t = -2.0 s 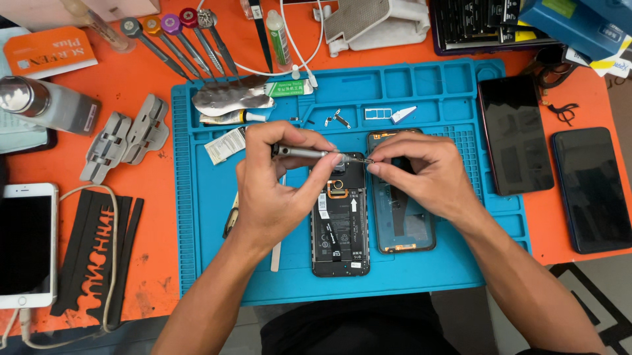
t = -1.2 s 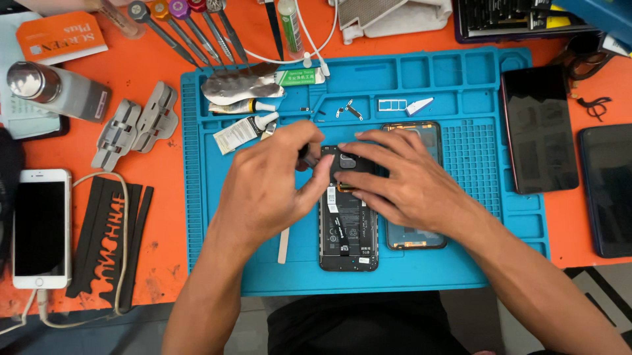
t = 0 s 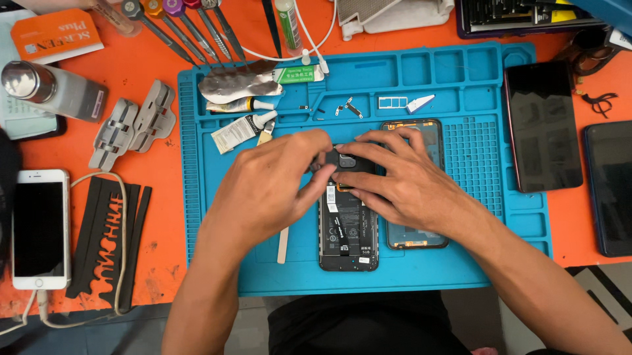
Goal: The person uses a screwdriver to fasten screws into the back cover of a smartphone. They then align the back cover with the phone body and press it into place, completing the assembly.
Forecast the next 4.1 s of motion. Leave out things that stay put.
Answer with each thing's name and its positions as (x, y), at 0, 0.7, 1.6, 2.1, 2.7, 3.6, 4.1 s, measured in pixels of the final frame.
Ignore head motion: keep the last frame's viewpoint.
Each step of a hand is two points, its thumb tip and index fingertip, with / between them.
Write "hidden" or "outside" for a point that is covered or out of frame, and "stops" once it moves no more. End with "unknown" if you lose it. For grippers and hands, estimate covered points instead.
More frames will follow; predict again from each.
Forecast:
left hand: (329, 168)/(323, 155) (327, 183)/(317, 157) (322, 172)/(294, 173) (318, 182)/(311, 167) (349, 175)/(328, 152) (339, 157)/(293, 141) (346, 167)/(313, 145)
right hand: (354, 190)/(336, 178) (353, 188)/(332, 179) (350, 191)/(335, 180) (350, 191)/(334, 176) (359, 181)/(363, 177) (381, 160)/(386, 156) (380, 159)/(382, 153)

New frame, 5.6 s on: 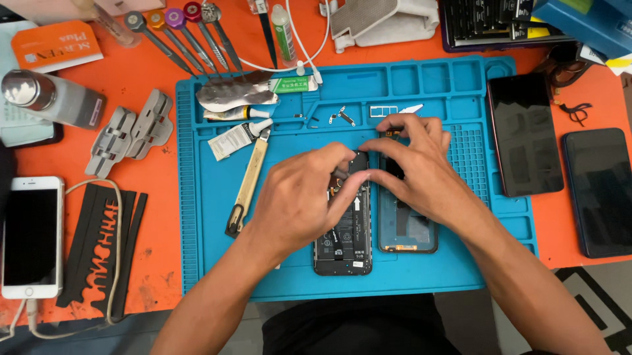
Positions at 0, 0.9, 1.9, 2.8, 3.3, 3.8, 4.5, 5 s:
silver precision screwdriver: hidden hidden hidden (337, 172) (324, 155) (332, 159) (320, 153) (339, 159)
left hand: (369, 179)/(351, 162) (374, 199)/(401, 184) (369, 211)/(385, 195) (351, 184)/(346, 168) (336, 159)/(306, 140) (343, 166)/(315, 149) (340, 161)/(312, 134) (350, 169)/(345, 144)
right hand: (364, 174)/(360, 151) (373, 169)/(361, 150) (369, 171)/(360, 151) (389, 192)/(389, 192) (386, 181)/(400, 178) (387, 167)/(397, 154) (376, 171)/(378, 145) (397, 160)/(392, 156)

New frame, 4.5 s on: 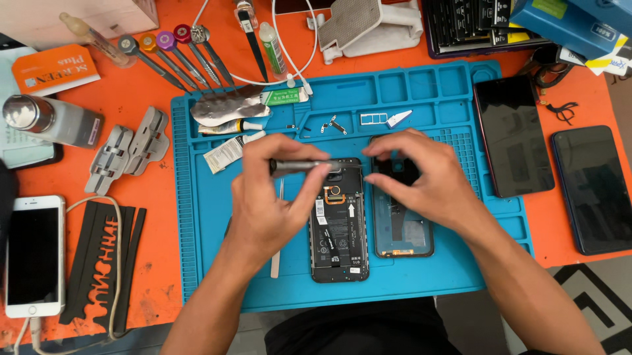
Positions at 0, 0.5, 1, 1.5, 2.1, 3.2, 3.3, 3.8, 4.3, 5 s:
silver precision screwdriver: (308, 165) (328, 170) hidden hidden hidden (348, 171) (345, 170) (330, 165) (311, 160) (313, 160)
left hand: (328, 172)/(299, 147) (340, 178)/(334, 154) (329, 183)/(355, 166) (359, 177)/(329, 187) (330, 187)/(337, 187) (329, 189)/(353, 162) (346, 183)/(348, 164) (332, 177)/(333, 164) (324, 165)/(286, 147) (326, 167)/(289, 150)
right hand: (367, 179)/(367, 154) (387, 167)/(382, 163) (393, 199)/(393, 193) (386, 190)/(392, 191) (368, 184)/(372, 171) (365, 181)/(370, 170) (363, 181)/(368, 170) (365, 179)/(369, 168) (374, 172)/(384, 161) (375, 174)/(385, 164)

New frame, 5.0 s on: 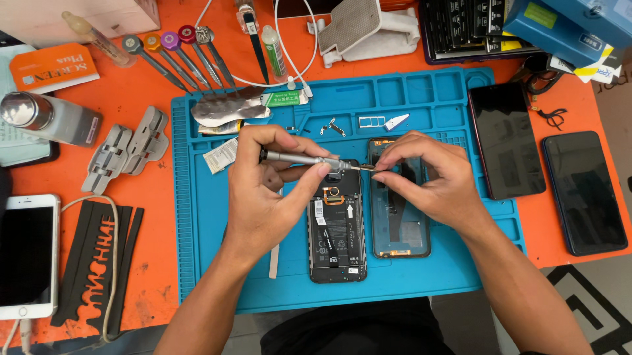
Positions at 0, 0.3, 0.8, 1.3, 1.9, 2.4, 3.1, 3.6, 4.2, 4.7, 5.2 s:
silver precision screwdriver: (314, 161) (313, 162) (316, 159) (312, 157) (295, 163) hidden hidden hidden hidden hidden (295, 164)
left hand: (327, 167)/(291, 150) (326, 168)/(290, 151) (328, 167)/(292, 152) (322, 162)/(281, 138) (312, 167)/(302, 140) (308, 188)/(317, 172) (308, 192)/(326, 174) (313, 177)/(313, 170) (320, 175)/(302, 183) (314, 180)/(303, 182) (311, 170)/(279, 157)
right hand: (374, 176)/(383, 166) (375, 176)/(384, 166) (380, 173)/(392, 157) (371, 179)/(380, 158) (365, 185)/(366, 169) (362, 182)/(364, 171) (369, 172)/(362, 172) (368, 178)/(358, 170) (366, 177)/(361, 174) (370, 175)/(354, 170) (371, 177)/(364, 155)

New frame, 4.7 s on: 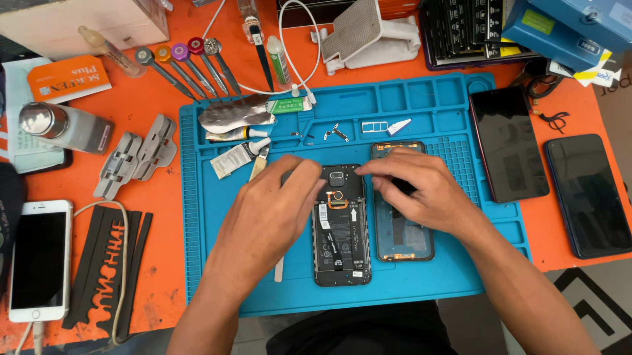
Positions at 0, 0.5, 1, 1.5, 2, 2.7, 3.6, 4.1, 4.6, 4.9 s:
silver precision screwdriver: hidden (301, 168) (322, 174) (326, 170) (316, 161) (331, 166) hidden hidden hidden hidden
small square metal bracket: hidden (354, 176) (372, 176) (372, 173) hidden hidden hidden hidden hidden hidden
left hand: (320, 183)/(309, 185) (316, 173)/(286, 161) (333, 180)/(306, 170) (337, 179)/(312, 164) (337, 167)/(315, 139) (344, 169)/(337, 140) (375, 175)/(380, 171) (380, 170)/(358, 170) (371, 174)/(359, 176) (371, 175)/(358, 178)
right hand: (374, 178)/(359, 173) (375, 180)/(368, 159) (381, 180)/(380, 151) (381, 176)/(379, 149) (395, 160)/(389, 151) (398, 172)/(394, 169) (404, 165)/(396, 152) (394, 163)/(391, 157) (383, 171)/(384, 156) (377, 184)/(364, 172)

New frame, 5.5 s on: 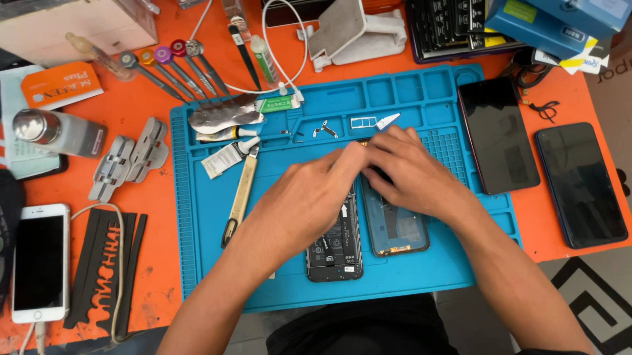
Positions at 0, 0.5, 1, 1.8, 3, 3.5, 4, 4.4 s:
silver precision screwdriver: hidden (295, 153) (300, 155) (312, 172) (298, 207) (286, 195) (285, 195) (296, 159)
metal tweezers: (275, 260) (275, 260) (275, 260) (275, 260) (252, 272) (249, 263) stops
left hand: (329, 187)/(348, 182) (312, 161)/(283, 138) (303, 151)/(279, 133) (297, 181)/(308, 168) (280, 233)/(290, 201) (284, 195)/(283, 159) (286, 196)/(286, 162) (296, 180)/(291, 149)
right hand: (362, 170)/(362, 167) (356, 172)/(359, 168) (360, 169)/(361, 161) (377, 148)/(367, 147) (381, 145)/(379, 145) (390, 147)/(380, 138) (366, 155)/(365, 153) (390, 137)/(392, 137)

